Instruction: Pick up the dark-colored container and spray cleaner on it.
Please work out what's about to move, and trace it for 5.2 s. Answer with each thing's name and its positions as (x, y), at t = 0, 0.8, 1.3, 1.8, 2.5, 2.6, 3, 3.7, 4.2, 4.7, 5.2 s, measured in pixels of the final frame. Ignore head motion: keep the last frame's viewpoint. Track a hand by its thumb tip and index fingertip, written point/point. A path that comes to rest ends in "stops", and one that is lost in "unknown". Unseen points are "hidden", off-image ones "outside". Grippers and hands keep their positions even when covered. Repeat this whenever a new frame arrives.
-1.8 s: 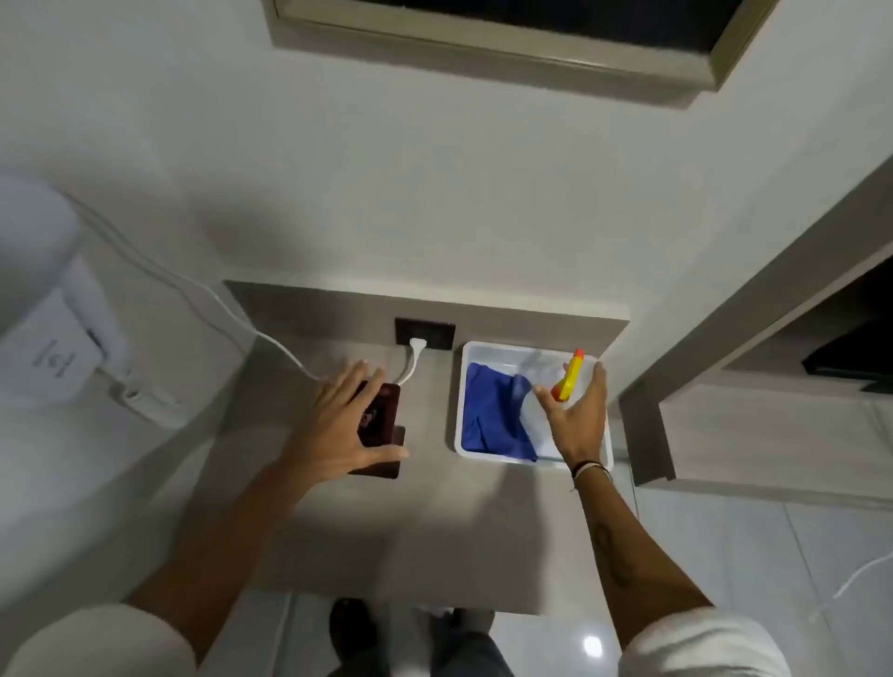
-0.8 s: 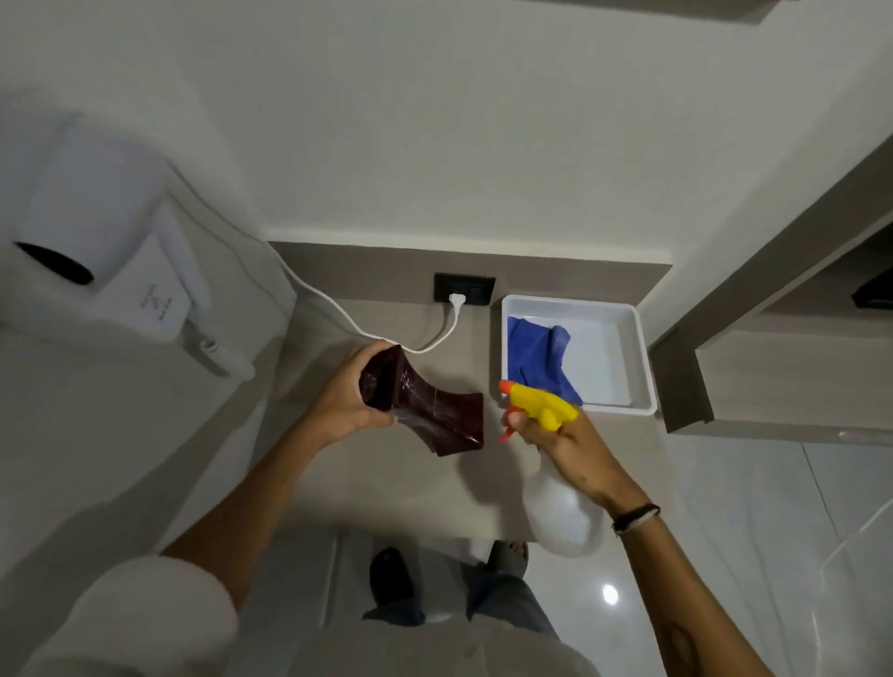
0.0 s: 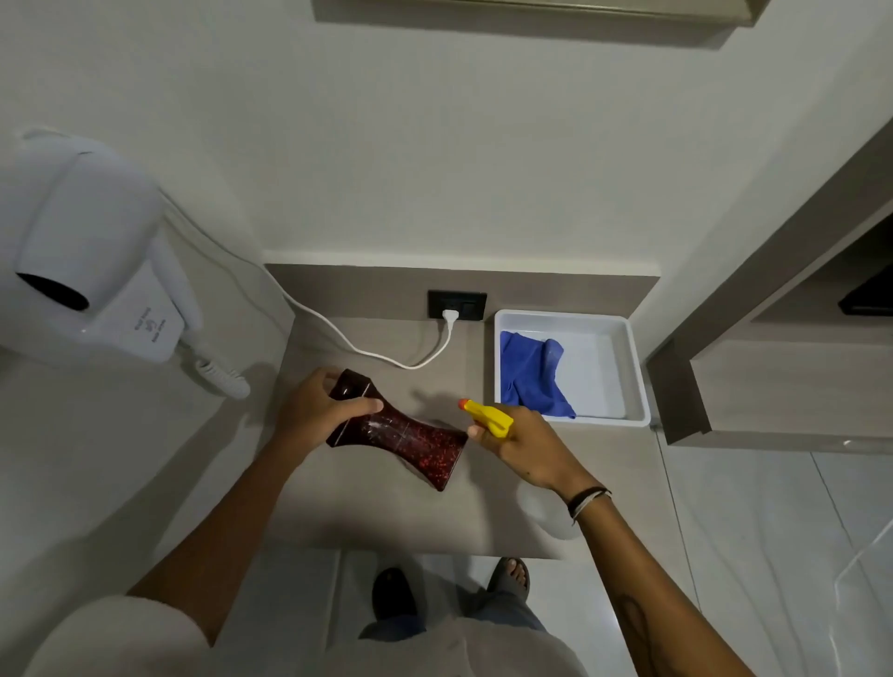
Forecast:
dark red vase-shaped container: (396, 431) (393, 427) (426, 427) (430, 423) (410, 413) (408, 412) (399, 415) (407, 424) (403, 418) (410, 404) (424, 391)
spray bottle with yellow trigger head: (523, 468) (514, 469) (522, 473) (530, 479) (512, 464) (511, 466) (534, 475) (514, 484) (511, 470) (569, 430) (599, 362)
left hand: (382, 408)/(353, 383) (384, 392)/(355, 392) (448, 390)/(399, 373) (456, 446)/(409, 361) (405, 389)/(381, 386) (403, 386)/(379, 387) (419, 388)/(364, 373) (420, 402)/(389, 379) (403, 379)/(374, 389) (425, 412)/(393, 361) (431, 417)/(417, 349)
right hand: (467, 419)/(472, 420) (453, 439)/(470, 447) (471, 433)/(482, 441) (479, 434)/(481, 432) (452, 428)/(465, 438) (451, 433)/(463, 437) (470, 449)/(489, 454) (458, 457)/(471, 463) (449, 448)/(460, 443) (551, 392)/(552, 385) (588, 340)/(606, 326)

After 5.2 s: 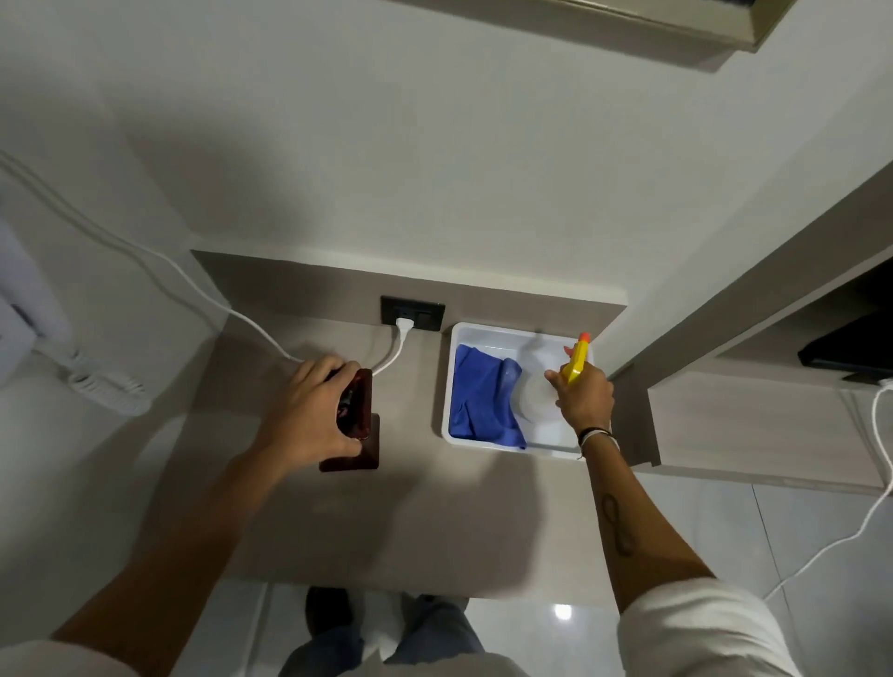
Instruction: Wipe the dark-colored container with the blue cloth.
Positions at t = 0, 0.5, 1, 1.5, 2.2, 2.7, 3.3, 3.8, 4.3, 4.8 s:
dark red vase-shaped container: (356, 420) (358, 416) (357, 419) (344, 419) (323, 479) (304, 478) (327, 480) (342, 478) (337, 472) (342, 482)
blue cloth: (484, 398) (484, 398) (482, 390) (490, 380) (297, 482) (354, 485) (413, 484) (425, 479) (381, 480) (298, 485)
left hand: (361, 451)/(354, 369) (364, 455)/(358, 377) (365, 454)/(356, 379) (333, 441)/(320, 366) (283, 516)/(284, 445) (280, 521)/(278, 436) (307, 464)/(298, 429) (305, 522)/(314, 440) (314, 516)/(315, 435) (299, 506)/(298, 441)
right hand: (545, 369)/(566, 354) (483, 378)/(504, 344) (451, 401)/(472, 365) (502, 368)/(490, 356) (297, 540)/(287, 467) (348, 523)/(344, 460) (435, 475)/(429, 460) (447, 466)/(459, 443) (367, 514)/(376, 455) (315, 522)/(307, 463)

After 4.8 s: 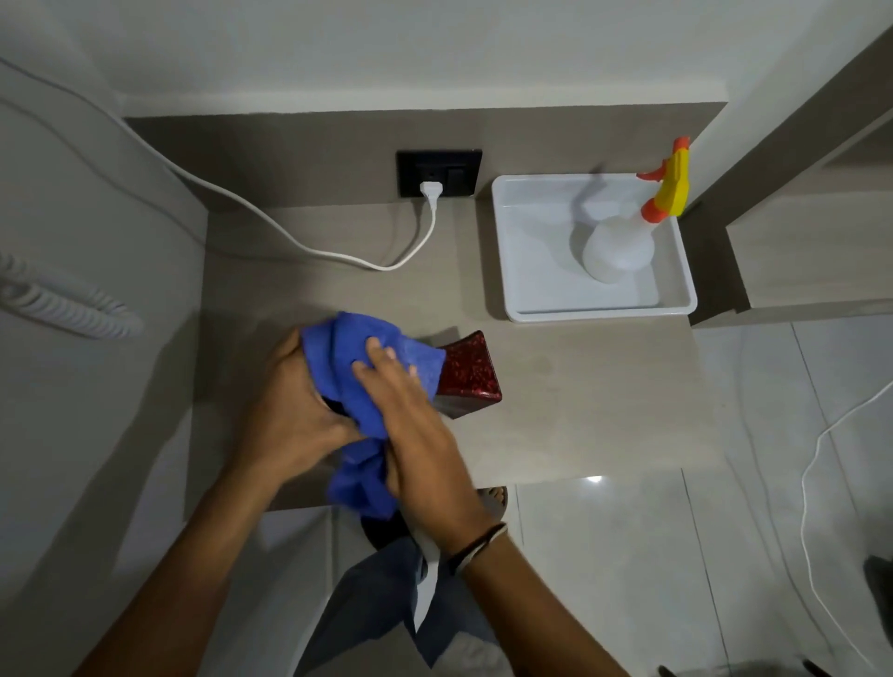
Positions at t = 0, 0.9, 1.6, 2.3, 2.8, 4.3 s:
dark red vase-shaped container: (419, 377) (402, 368) (413, 374) (403, 365) (413, 387) (412, 367)
blue cloth: (366, 391) (480, 369) (379, 380) (491, 404) (483, 390) (398, 392)
left hand: (377, 412)/(349, 340) (368, 418)/(340, 312) (378, 415)/(347, 331) (391, 386)/(359, 334) (410, 477)/(365, 285) (394, 405)/(361, 320)
right hand: (396, 429)/(371, 361) (504, 344)/(501, 326) (379, 420)/(368, 359) (513, 375)/(504, 363) (504, 352)/(485, 348) (411, 424)/(406, 352)

